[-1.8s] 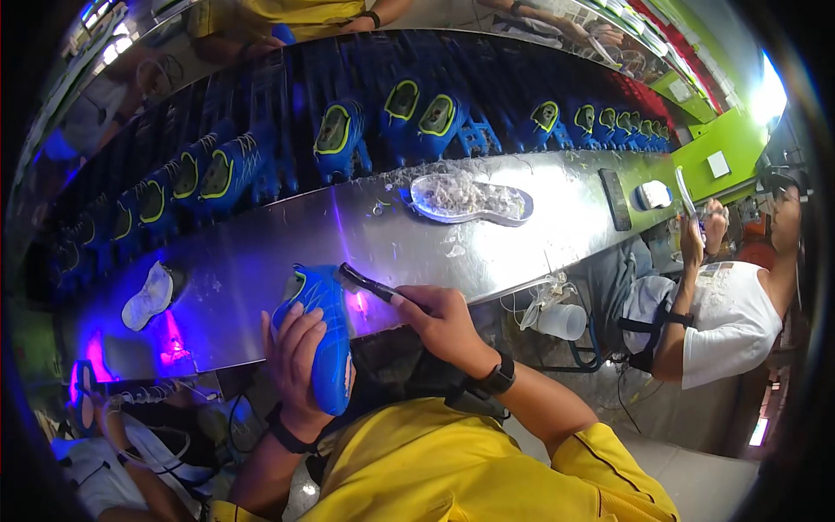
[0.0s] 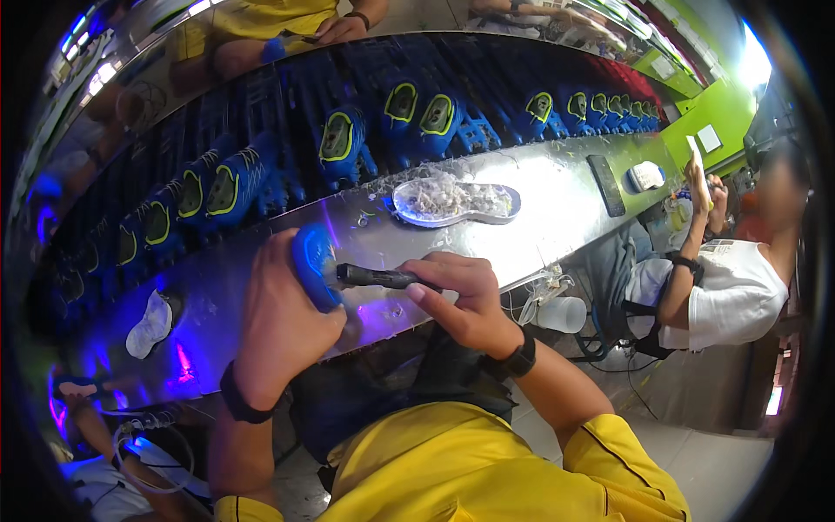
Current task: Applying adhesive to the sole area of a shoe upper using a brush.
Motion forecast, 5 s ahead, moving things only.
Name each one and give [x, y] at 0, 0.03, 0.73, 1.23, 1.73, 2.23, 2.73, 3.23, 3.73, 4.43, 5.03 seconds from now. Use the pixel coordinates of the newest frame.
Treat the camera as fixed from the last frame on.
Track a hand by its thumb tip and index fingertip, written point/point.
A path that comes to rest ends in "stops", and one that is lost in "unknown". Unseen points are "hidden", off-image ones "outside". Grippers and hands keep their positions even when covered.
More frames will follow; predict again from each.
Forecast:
black adhesive brush: [381, 278] [377, 276] [388, 297] [399, 315] [398, 340] [425, 353] [447, 322] [469, 305] [472, 306] [527, 241] [528, 235]
blue shoe upper: [316, 266] [312, 263] [288, 264] [333, 333] [330, 337] [320, 320] [349, 333] [369, 336] [383, 336] [379, 157] [376, 125]
blue shoe upper: [198, 185] [198, 185] [198, 185] [198, 185] [198, 185] [198, 185] [198, 185] [198, 185] [198, 185] [198, 185] [278, 103]
left hand: [328, 298]/[312, 239] [325, 295]/[309, 238] [304, 297]/[263, 222] [337, 355]/[297, 276] [332, 361]/[297, 280] [307, 315]/[293, 262] [316, 312]/[347, 315] [352, 336]/[392, 350] [371, 338]/[416, 359] [391, 165]/[360, 114] [320, 81]/[317, 71]
right hand: [414, 291]/[406, 270] [407, 289]/[398, 268] [409, 312]/[405, 298] [433, 331]/[429, 314] [437, 351]/[430, 335] [469, 360]/[459, 343] [507, 323]/[496, 300] [518, 303]/[509, 275] [507, 309]/[500, 288] [552, 260]/[541, 254] [552, 254]/[545, 250]

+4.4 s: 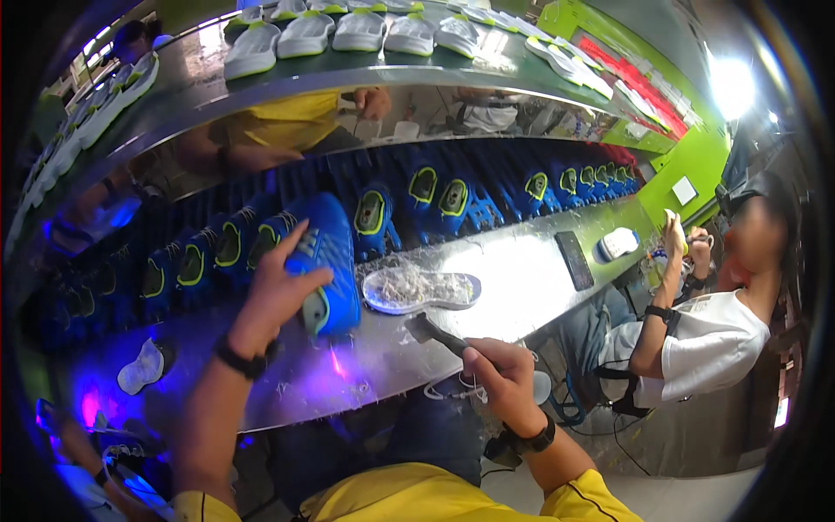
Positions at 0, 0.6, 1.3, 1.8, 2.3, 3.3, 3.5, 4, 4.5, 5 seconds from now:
black adhesive brush: [444, 338] [447, 332] [379, 378] [319, 373] [305, 391] [338, 419] [325, 397] [295, 365] [318, 375] [318, 409]
blue shoe upper: [326, 265] [323, 240] stops
blue shoe upper: [235, 240] [257, 210] [213, 302] [274, 410] [276, 417] [295, 391] [290, 375] [255, 337] [246, 332] [287, 408]
left hand: [331, 275]/[312, 226] [288, 186]/[287, 175] [187, 315]/[181, 282] [276, 423]/[247, 398] [280, 426]/[253, 412] [296, 402]/[271, 367] [283, 388]/[267, 352] [264, 371]/[248, 329] [253, 373]/[222, 313] [272, 429]/[254, 372]
right hand: [465, 355]/[459, 349] [467, 349]/[465, 344] [395, 402]/[399, 390] [337, 385]/[340, 379] [323, 399]/[327, 406] [363, 433]/[360, 419] [357, 409]/[353, 391] [316, 376]/[311, 361] [335, 390]/[334, 376] [347, 423]/[345, 409]

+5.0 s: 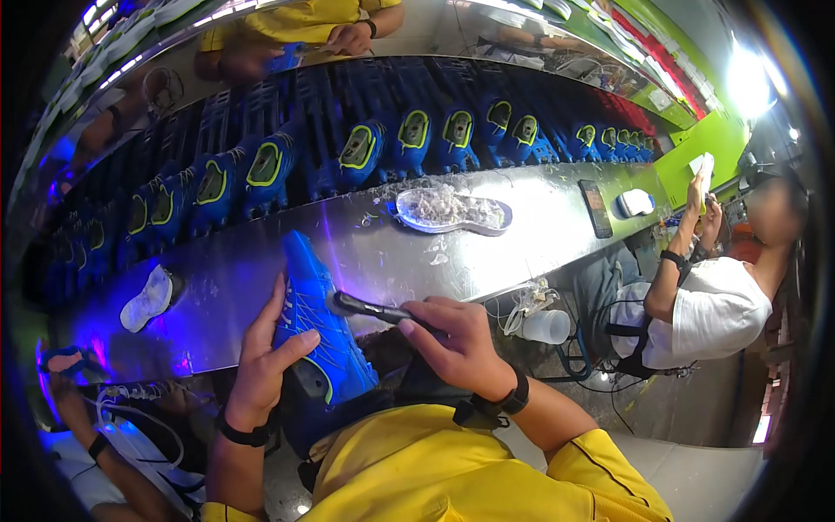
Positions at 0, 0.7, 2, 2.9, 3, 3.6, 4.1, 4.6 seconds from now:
black adhesive brush: [373, 309] [395, 339] [438, 282] [504, 216] [502, 228] [484, 231] [438, 249] [356, 278]
blue shoe upper: [321, 322] [321, 316] [368, 304] [400, 75] [392, 88] [391, 107] stops
blue shoe upper: [215, 187] [215, 187] [215, 187] [215, 187] [215, 187] [249, 179] [254, 213] [297, 336]
left hand: [317, 335]/[293, 273] [304, 321]/[286, 258] [340, 308]/[375, 325] [386, 109]/[366, 75] [390, 112]/[372, 82] [270, 160]/[265, 127] [254, 215]/[241, 185] [314, 342]/[287, 313]
right hand: [406, 325]/[404, 309] [432, 347]/[426, 330] [471, 289]/[462, 271] [523, 231]/[511, 237] [522, 240]/[511, 247] [504, 247]/[492, 253] [457, 273]/[453, 272] [376, 292]/[380, 302]

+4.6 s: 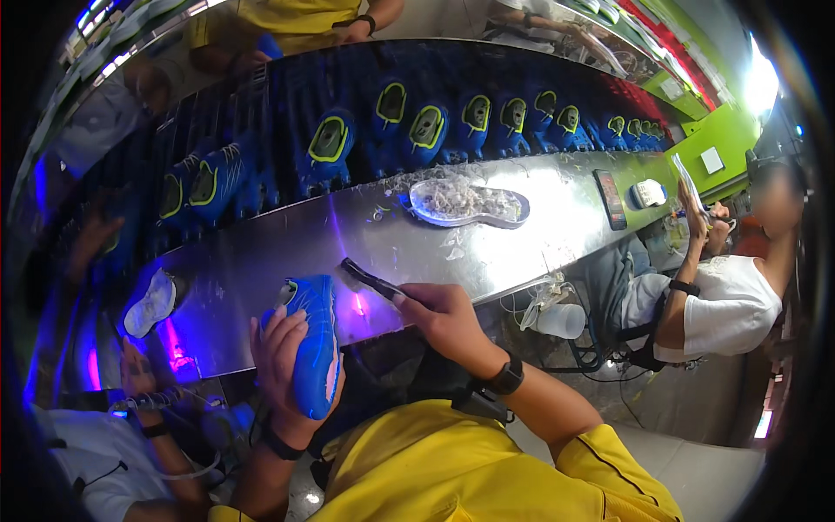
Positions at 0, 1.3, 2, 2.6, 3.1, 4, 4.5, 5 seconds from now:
black adhesive brush: [376, 283] [410, 357] [372, 275] [382, 291] [389, 302] [419, 365] [427, 342] [439, 319]
blue shoe upper: [313, 345] [338, 322] [311, 263] [287, 243] [332, 329] [320, 323] [324, 331] [330, 337]
left hand: [334, 354]/[305, 327] [356, 330]/[332, 287] [332, 297]/[313, 243] [305, 283]/[266, 211] [336, 355]/[297, 275] [308, 333]/[294, 269] [296, 308]/[319, 305] [317, 337]/[357, 347]
right hand: [398, 298]/[401, 308] [440, 370]/[431, 353] [405, 289]/[395, 270] [403, 306]/[402, 293] [423, 321]/[419, 306] [457, 373]/[448, 357] [489, 345]/[480, 324] [497, 321]/[484, 291]

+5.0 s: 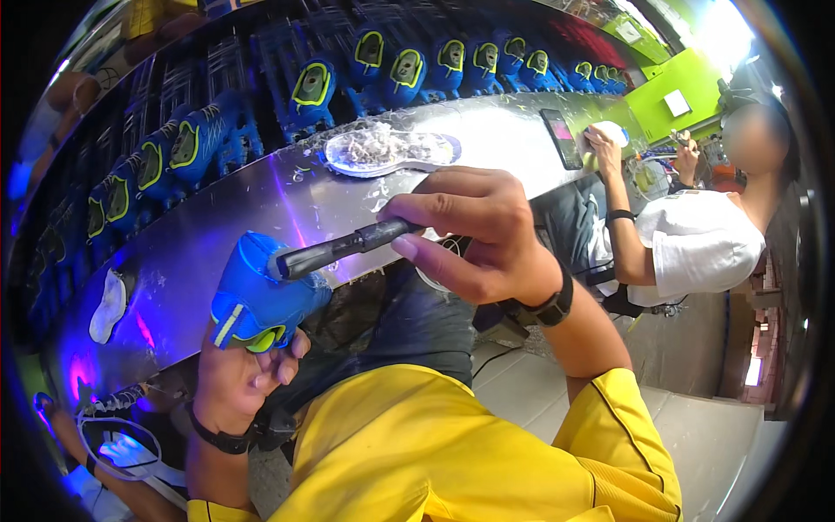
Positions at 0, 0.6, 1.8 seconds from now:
black adhesive brush: [342, 247] [371, 257] [349, 125]
blue shoe upper: [265, 294] [281, 289] [315, 257]
left hand: [239, 289]/[284, 298] [260, 290]/[308, 309] [334, 327]/[273, 210]
right hand: [414, 245]/[391, 208] [420, 257]/[408, 231] [318, 250]/[367, 141]

